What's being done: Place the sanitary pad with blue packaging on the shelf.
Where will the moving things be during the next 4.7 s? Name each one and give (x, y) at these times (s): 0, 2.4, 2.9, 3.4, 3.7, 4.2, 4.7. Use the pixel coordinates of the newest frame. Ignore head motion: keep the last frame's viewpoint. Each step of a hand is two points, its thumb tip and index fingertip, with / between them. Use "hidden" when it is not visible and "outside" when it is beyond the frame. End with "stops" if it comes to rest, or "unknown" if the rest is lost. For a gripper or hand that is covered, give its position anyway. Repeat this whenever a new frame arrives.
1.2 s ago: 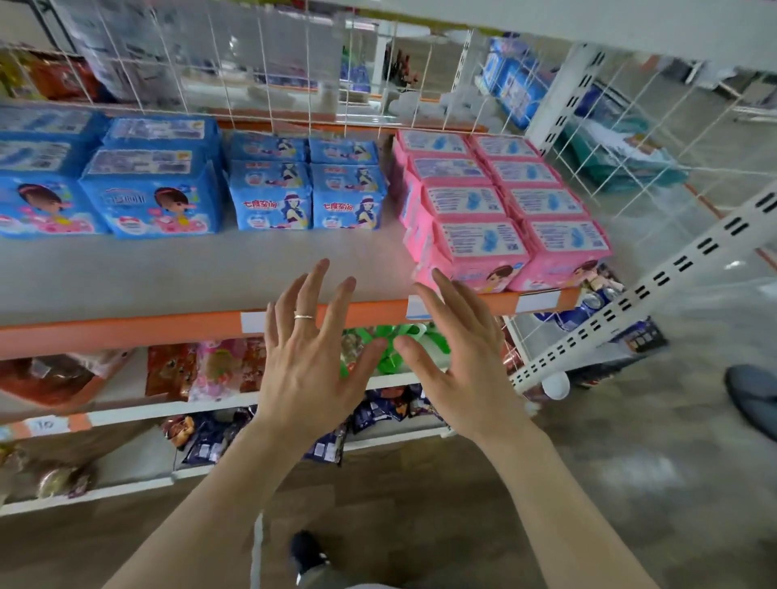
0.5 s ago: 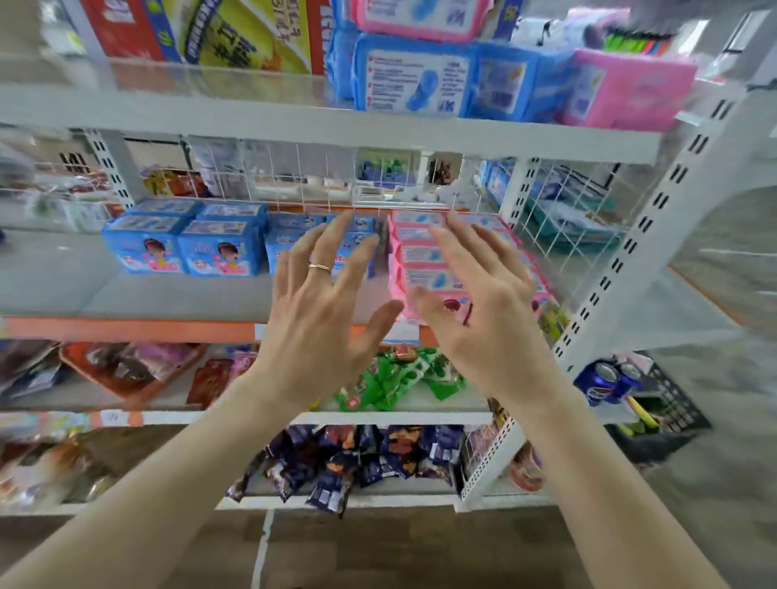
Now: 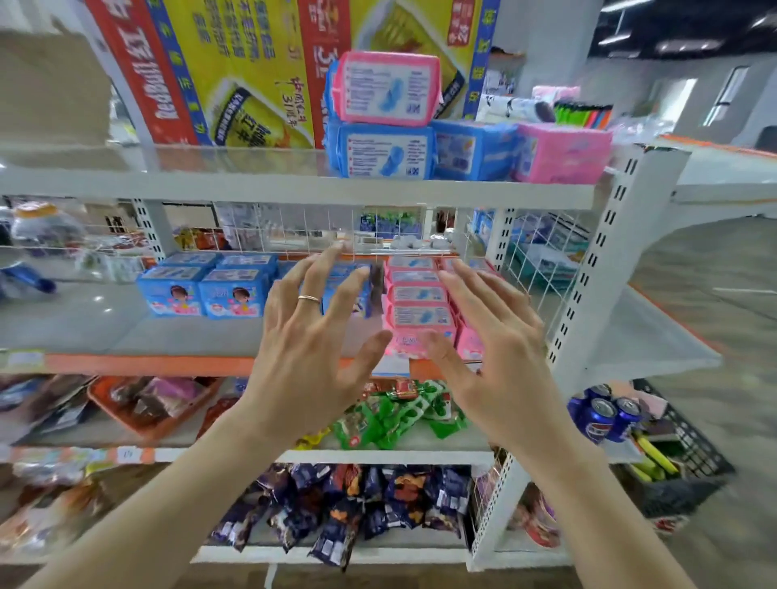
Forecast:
blue sanitary pad pack with cartoon girl: (330, 87) (330, 87) (330, 87) (349, 103) (380, 84) outside (318, 357)
right hand: (423, 328)/(444, 266) (501, 33)/outside (396, 37)/(413, 41) (376, 70)/(377, 97) (371, 53)/(381, 60) outside (273, 295)/(301, 282)

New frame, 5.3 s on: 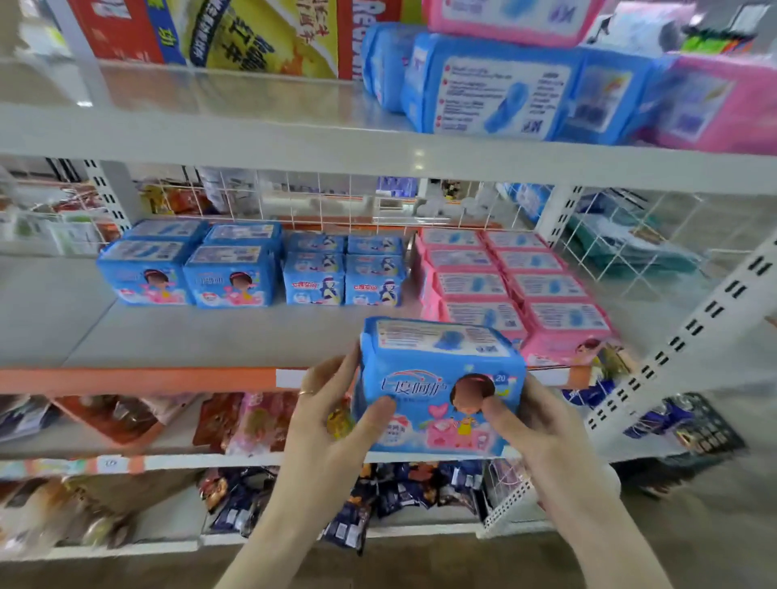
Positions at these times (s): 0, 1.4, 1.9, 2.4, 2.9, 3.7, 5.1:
blue sanitary pad pack with cartoon girl: (439, 386) outside outside (687, 573) (684, 557) (112, 577) (90, 317)
left hand: (400, 394)/(375, 345) (524, 527)/(490, 556) (514, 537)/(467, 507) (557, 553)/(510, 494) (558, 542)/(498, 480) (123, 581)/outside (94, 363)/(71, 324)
right hand: (478, 402)/(472, 376) (723, 559)/(640, 528) outside/(651, 496) (733, 553)/(662, 494) (709, 515)/(635, 422) (284, 551)/(308, 461) (138, 344)/(170, 303)

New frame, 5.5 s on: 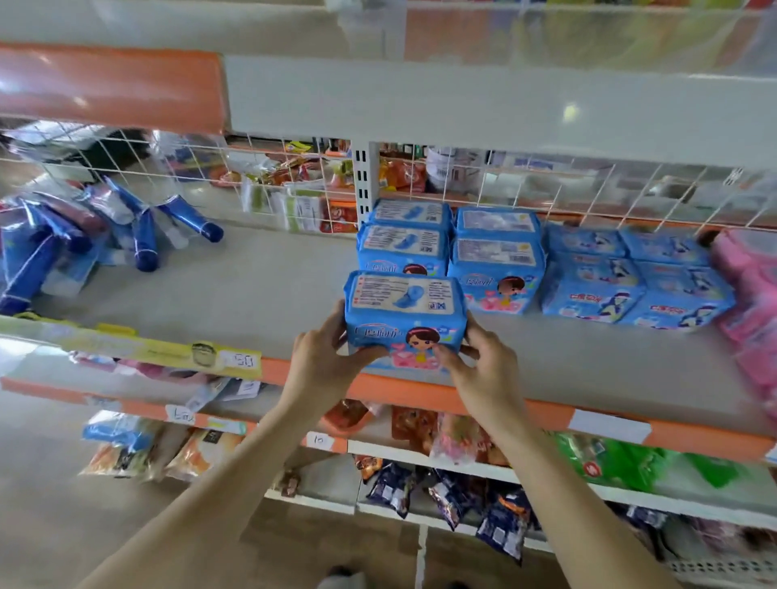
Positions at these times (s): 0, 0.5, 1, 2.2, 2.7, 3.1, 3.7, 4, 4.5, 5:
blue sanitary pad pack with cartoon girl: (404, 318) (400, 304) stops
left hand: (386, 350)/(366, 307) (373, 328)/(358, 282) (374, 316)/(362, 274) (397, 318)/(374, 260) (394, 317)/(373, 263) (394, 317)/(374, 266) (387, 311)/(362, 265) (401, 341)/(389, 292) (437, 389)/(421, 332) (696, 545)/(631, 421)
right hand: (430, 344)/(443, 312) (419, 331)/(436, 309) (424, 317)/(439, 296) (444, 304)/(547, 269) (472, 287)/(520, 262) (469, 284)/(518, 262) (464, 315)/(500, 276) (446, 333)/(480, 292) (465, 384)/(498, 337) (751, 536)/(767, 439)

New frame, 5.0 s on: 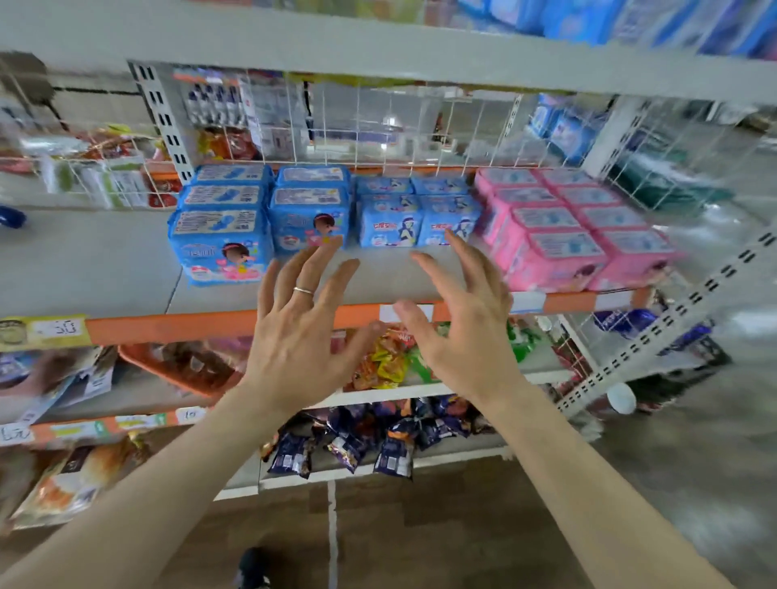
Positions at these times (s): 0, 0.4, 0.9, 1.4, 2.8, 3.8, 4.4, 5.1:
blue sanitary pad pack with cartoon girl: hidden outside outside outside outside outside outside (221, 167)
left hand: (379, 319)/(351, 264) (442, 227)/(387, 133) outside outside outside outside outside (162, 202)/(182, 186)
right hand: (398, 300)/(412, 251) (485, 211)/(492, 145) outside outside outside outside outside (272, 185)/(299, 129)

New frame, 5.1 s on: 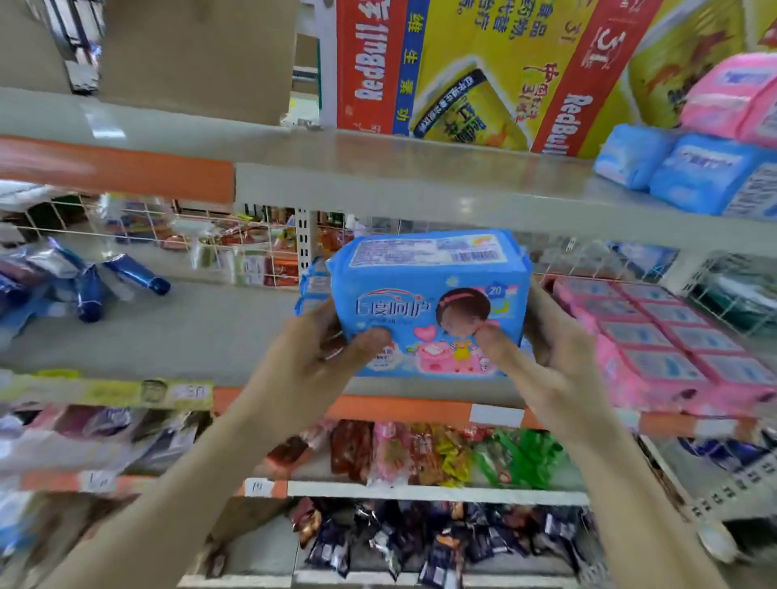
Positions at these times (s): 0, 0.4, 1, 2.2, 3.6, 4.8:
blue sanitary pad pack with cartoon girl: (430, 304) (424, 367) (419, 415) (484, 398) (428, 356) (412, 337)
left hand: (390, 331)/(389, 312) (383, 398)/(383, 358) (378, 433)/(383, 408) (455, 402)/(452, 398) (392, 355)/(386, 344) (326, 345)/(285, 323)
right hand: (480, 327)/(482, 273) (462, 405)/(468, 355) (456, 442)/(462, 394) (507, 386)/(504, 380) (439, 367)/(450, 354) (413, 355)/(450, 334)

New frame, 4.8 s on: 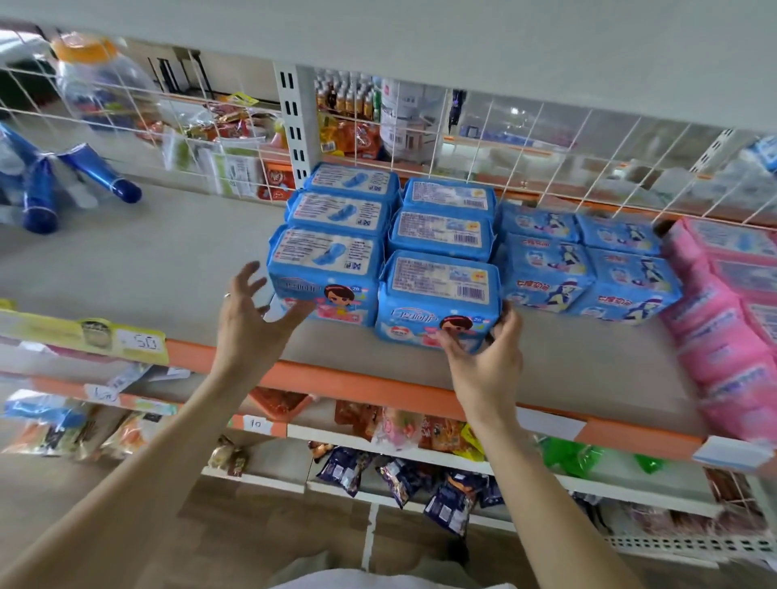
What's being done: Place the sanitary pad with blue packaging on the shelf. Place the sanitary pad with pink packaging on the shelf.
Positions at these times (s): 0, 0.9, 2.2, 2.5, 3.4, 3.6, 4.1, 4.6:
blue sanitary pad pack with cartoon girl: (438, 299) (441, 289) (438, 283) (439, 296) stops
left hand: (311, 301)/(260, 263) (324, 299)/(288, 265) (364, 296)/(328, 253) (354, 301)/(322, 250) (359, 398)/(337, 316) (424, 440)/(400, 346) outside/(740, 499) unknown
right hand: (434, 328)/(496, 301) (419, 311)/(485, 296) (406, 310)/(458, 264) (401, 313)/(462, 266) (386, 375)/(432, 311) (464, 419)/(511, 340) outside unknown

